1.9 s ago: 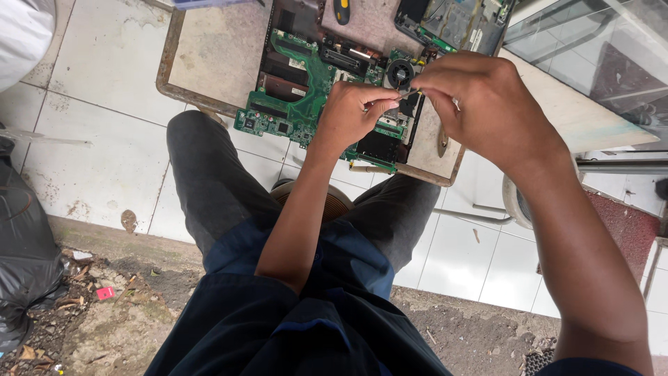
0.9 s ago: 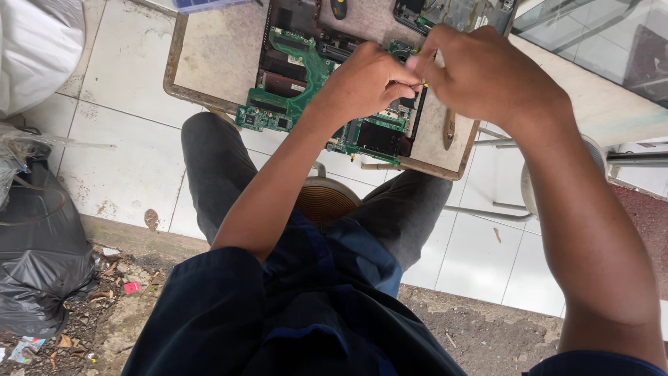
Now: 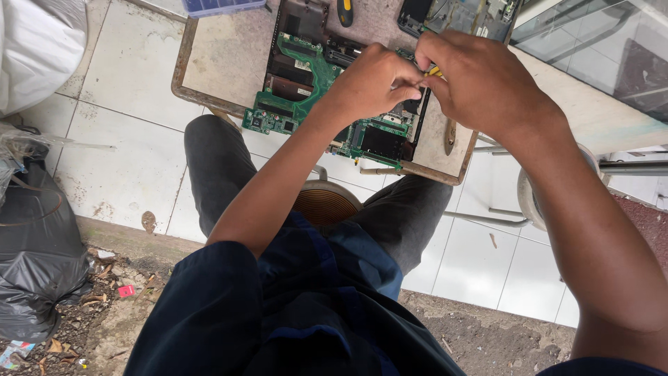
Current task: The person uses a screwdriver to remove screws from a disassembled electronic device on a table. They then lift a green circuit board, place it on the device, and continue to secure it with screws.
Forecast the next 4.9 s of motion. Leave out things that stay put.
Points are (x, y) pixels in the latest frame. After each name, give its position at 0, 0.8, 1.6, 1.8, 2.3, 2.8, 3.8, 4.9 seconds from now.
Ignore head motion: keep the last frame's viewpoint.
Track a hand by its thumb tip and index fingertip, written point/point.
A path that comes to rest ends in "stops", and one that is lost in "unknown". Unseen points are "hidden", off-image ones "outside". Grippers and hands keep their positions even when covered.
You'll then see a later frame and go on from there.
left hand: (424, 98)/(413, 98) (416, 96)/(416, 92) (418, 98)/(418, 89) (419, 100)/(413, 92) (418, 91)/(420, 84) (418, 94)/(413, 86) (416, 93)/(410, 96) (423, 85)/(424, 85)
right hand: (428, 80)/(430, 69) (427, 73)/(421, 70) (439, 49)/(436, 35) (437, 60)/(444, 59) (456, 59)/(439, 38) (435, 59)/(443, 45) (429, 67)/(437, 54) (443, 51)/(446, 49)

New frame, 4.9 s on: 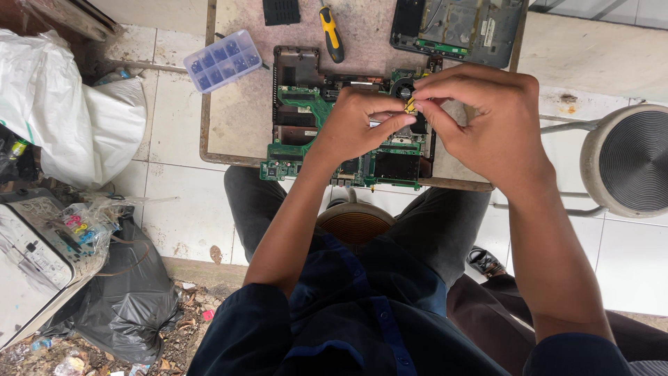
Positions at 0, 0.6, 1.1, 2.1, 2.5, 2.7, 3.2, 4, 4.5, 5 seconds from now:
slim yellow-handled screwdriver with black stripes: (411, 106) (415, 98) (403, 103) (385, 82) (369, 30) (358, 32) (339, 48) (346, 53) (349, 58) (466, 84)
left hand: (413, 118)/(416, 115) (407, 121)/(410, 114) (401, 116)/(400, 111) (392, 103)/(391, 92) (359, 64)/(367, 48) (339, 56)/(346, 40) (327, 77)/(323, 63) (335, 75)/(329, 68) (334, 75)/(335, 66) (423, 118)/(430, 88)
right hand: (414, 96)/(415, 95) (406, 97)/(410, 79) (388, 135)/(393, 127) (382, 130)/(385, 126) (389, 126)/(389, 123) (409, 93)/(404, 87) (370, 33)/(364, 31) (370, 60)/(363, 59) (426, 79)/(424, 73) (470, 69)/(443, 79)

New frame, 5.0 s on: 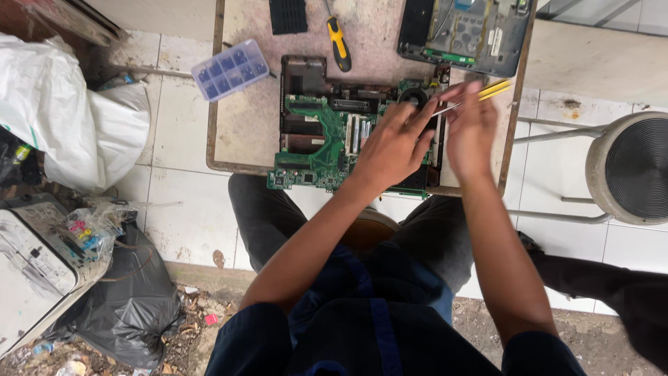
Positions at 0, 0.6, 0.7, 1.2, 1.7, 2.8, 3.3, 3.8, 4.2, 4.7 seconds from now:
slim yellow-handled screwdriver with black stripes: (475, 98) (451, 128) (455, 125) (449, 143) (450, 141) (451, 136) (479, 129) (438, 131) (414, 136) (412, 133)
left hand: (431, 132)/(438, 101) (371, 207)/(396, 115) (375, 200)/(393, 106) (371, 194)/(378, 110) (357, 97)/(364, 86) (355, 90)/(362, 87) (355, 92)/(363, 89) (358, 91)/(366, 85) (355, 93)/(365, 89) (350, 87)/(362, 84)
right hand: (479, 83)/(451, 93) (438, 122)/(449, 118) (437, 124)/(453, 118) (442, 139)/(438, 137) (445, 141)/(439, 142) (443, 130)/(437, 138) (468, 116)/(468, 120) (437, 131)/(438, 126) (415, 134)/(413, 130) (413, 134)/(411, 128)

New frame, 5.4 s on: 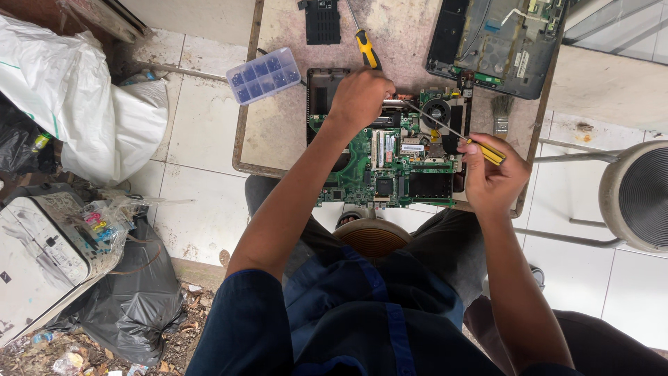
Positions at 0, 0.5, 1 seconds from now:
slim yellow-handled screwdriver with black stripes: (467, 140) (477, 141) (483, 139)
left hand: (384, 96)/(383, 101) (392, 101)/(395, 101) (400, 104)/(404, 96)
right hand: (472, 145)/(471, 138) (484, 146)/(482, 140) (491, 142)/(486, 137)

